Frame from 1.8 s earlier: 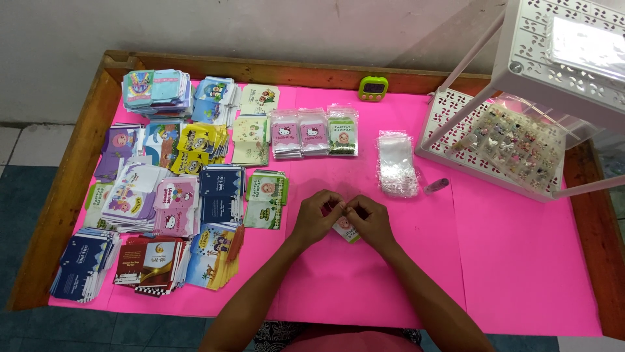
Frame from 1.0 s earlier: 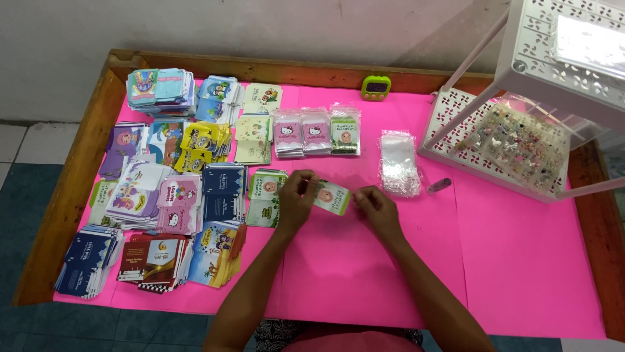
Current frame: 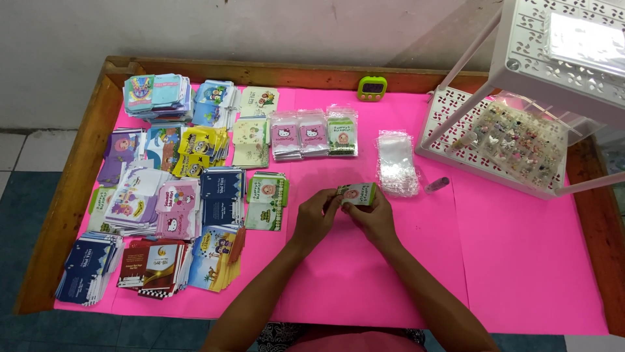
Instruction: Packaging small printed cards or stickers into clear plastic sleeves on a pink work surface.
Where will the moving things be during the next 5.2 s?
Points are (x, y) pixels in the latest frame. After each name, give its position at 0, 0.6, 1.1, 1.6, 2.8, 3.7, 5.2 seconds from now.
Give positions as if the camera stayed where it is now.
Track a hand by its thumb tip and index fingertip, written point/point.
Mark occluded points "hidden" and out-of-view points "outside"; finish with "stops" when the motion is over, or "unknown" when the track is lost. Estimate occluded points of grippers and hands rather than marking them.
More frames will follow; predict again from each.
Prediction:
green printed card envelope: (356, 195) (340, 194) (342, 218) (342, 230) (342, 223) (346, 223) (341, 208)
left hand: (340, 196)/(339, 196) (325, 191)/(325, 193) (338, 197)/(338, 198) (343, 205)/(343, 203) (342, 200)/(343, 196) (341, 199)/(345, 199) (323, 191)/(324, 195)
right hand: (343, 207)/(355, 194) (376, 188)/(379, 177) (346, 205)/(342, 204) (351, 209)/(347, 217) (347, 203)/(341, 208) (351, 205)/(346, 211) (348, 199)/(347, 198)

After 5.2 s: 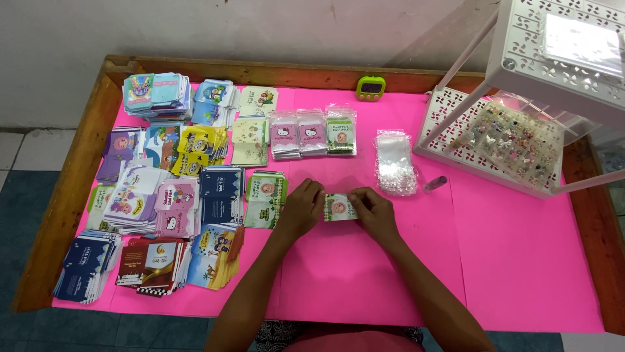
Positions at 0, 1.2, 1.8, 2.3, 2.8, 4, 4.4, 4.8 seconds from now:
green printed card envelope: (340, 207) (347, 189) (343, 200) (347, 196) (346, 200) (349, 206) (364, 189) (352, 195)
clear plastic sleeve: hidden hidden hidden (393, 159) (344, 181) (317, 183) stops
left hand: (321, 190)/(323, 195) (340, 201)/(335, 187) (337, 211)/(335, 190) (338, 208)/(336, 193) (342, 199)/(330, 177) (319, 182)/(315, 174) (319, 181)/(313, 173) (330, 184)/(324, 174)
right hand: (347, 198)/(345, 197) (349, 203)/(360, 182) (383, 182)/(387, 171) (378, 180)/(387, 170) (347, 201)/(349, 183) (351, 208)/(354, 195) (365, 187)/(372, 182) (350, 195)/(361, 187)

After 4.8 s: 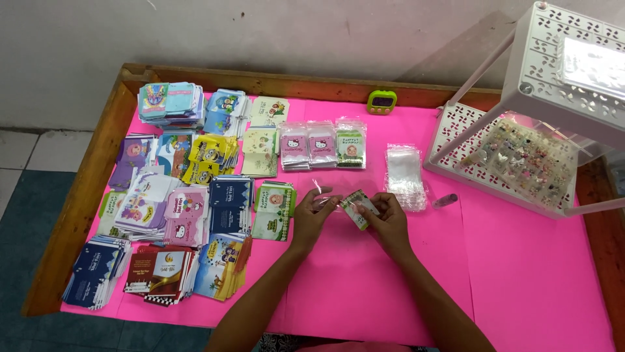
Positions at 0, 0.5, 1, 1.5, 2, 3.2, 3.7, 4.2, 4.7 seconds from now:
green printed card envelope: (359, 209) (353, 208) (351, 211) (345, 201) (343, 204) (352, 203) (348, 209) (350, 195) (350, 196)
clear plastic sleeve: (329, 197) (329, 194) (334, 201) (341, 200) (343, 204) (353, 204) (350, 209) (350, 192) (350, 193)
left hand: (338, 198)/(331, 187) (333, 201)/(328, 188) (334, 200)/(328, 185) (332, 198)/(324, 183) (347, 208)/(336, 189) (339, 202)/(337, 194) (335, 204)/(335, 197) (342, 207)/(340, 196) (336, 203)/(338, 200)

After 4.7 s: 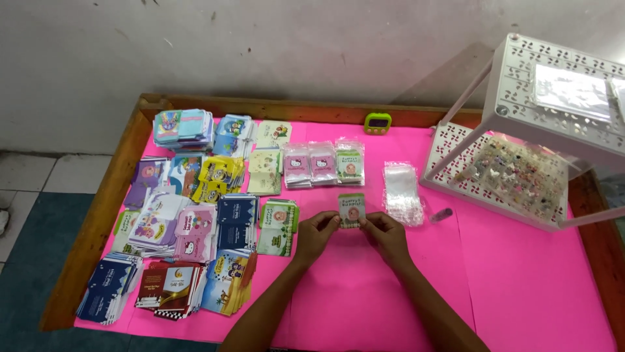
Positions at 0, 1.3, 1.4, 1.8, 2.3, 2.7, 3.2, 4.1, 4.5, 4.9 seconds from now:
green printed card envelope: (352, 210) (352, 226) (352, 225) (353, 227) (356, 208) (347, 166) hidden hidden hidden hidden
clear plastic sleeve: (352, 207) (354, 224) (354, 223) (355, 225) (357, 205) (347, 162) hidden hidden hidden hidden
stack of sleeved green cards: (350, 163) (350, 163) (350, 163) (350, 163) (350, 163) (350, 163) (347, 163) (347, 161) (358, 167) (345, 209)
left hand: (338, 217)/(340, 214) (339, 220)/(341, 217) (339, 220)/(341, 216) (340, 221)/(342, 218) (340, 219)/(337, 214) (344, 223)/(340, 215) (345, 227)/(340, 217) (344, 229)/(341, 218) (341, 224)/(336, 212) (323, 212)/(303, 195)
right hand: (359, 222)/(360, 220) (367, 219)/(373, 210) (368, 218)/(372, 211) (364, 223)/(366, 216) (359, 210)/(363, 210) (355, 162)/(366, 160) (341, 171)/(367, 167) (342, 170)/(360, 162) (353, 176)/(362, 170) (351, 224)/(353, 212)

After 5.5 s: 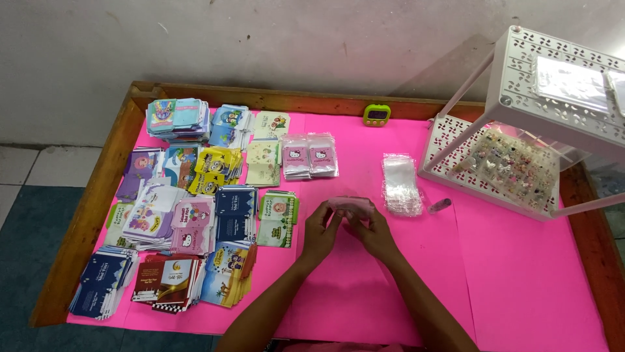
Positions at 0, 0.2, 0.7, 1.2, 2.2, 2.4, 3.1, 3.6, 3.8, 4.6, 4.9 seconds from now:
left hand: (342, 210)/(345, 198) (344, 211)/(336, 187) (344, 220)/(343, 198) (344, 219)/(336, 197) (345, 211)/(329, 192) (351, 214)/(318, 191) (337, 209)/(318, 189) (344, 213)/(322, 191) (345, 208)/(330, 189) (346, 217)/(340, 192) (346, 215)/(342, 193)
right hand: (340, 212)/(336, 199) (348, 224)/(353, 195) (349, 229)/(347, 207) (350, 219)/(349, 200) (344, 214)/(361, 208) (341, 212)/(356, 208) (361, 206)/(364, 202) (347, 211)/(351, 208) (353, 207)/(355, 206) (349, 217)/(352, 201) (351, 214)/(351, 193)

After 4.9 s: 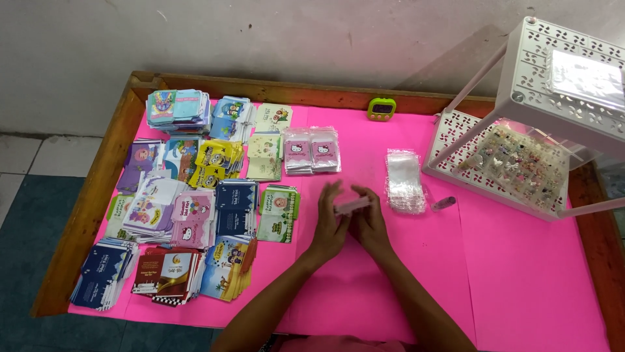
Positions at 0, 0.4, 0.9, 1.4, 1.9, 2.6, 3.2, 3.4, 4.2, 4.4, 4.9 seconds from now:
stack of sleeved green cards: (352, 206) (351, 202) (348, 199) (358, 157) (349, 148) stops
left hand: (348, 211)/(344, 189) (346, 208)/(345, 196) (339, 213)/(344, 199) (345, 209)/(333, 190) (345, 211)/(335, 192) (338, 209)/(336, 191) (302, 200)/(289, 198) (301, 206)/(279, 198) (287, 211)/(290, 187) (283, 208)/(289, 189) (296, 198)/(293, 189)
right hand: (353, 211)/(353, 190) (354, 209)/(351, 192) (354, 210)/(353, 203) (361, 171)/(364, 165) (356, 160)/(362, 156) (350, 186)/(350, 184) (345, 223)/(345, 210) stops

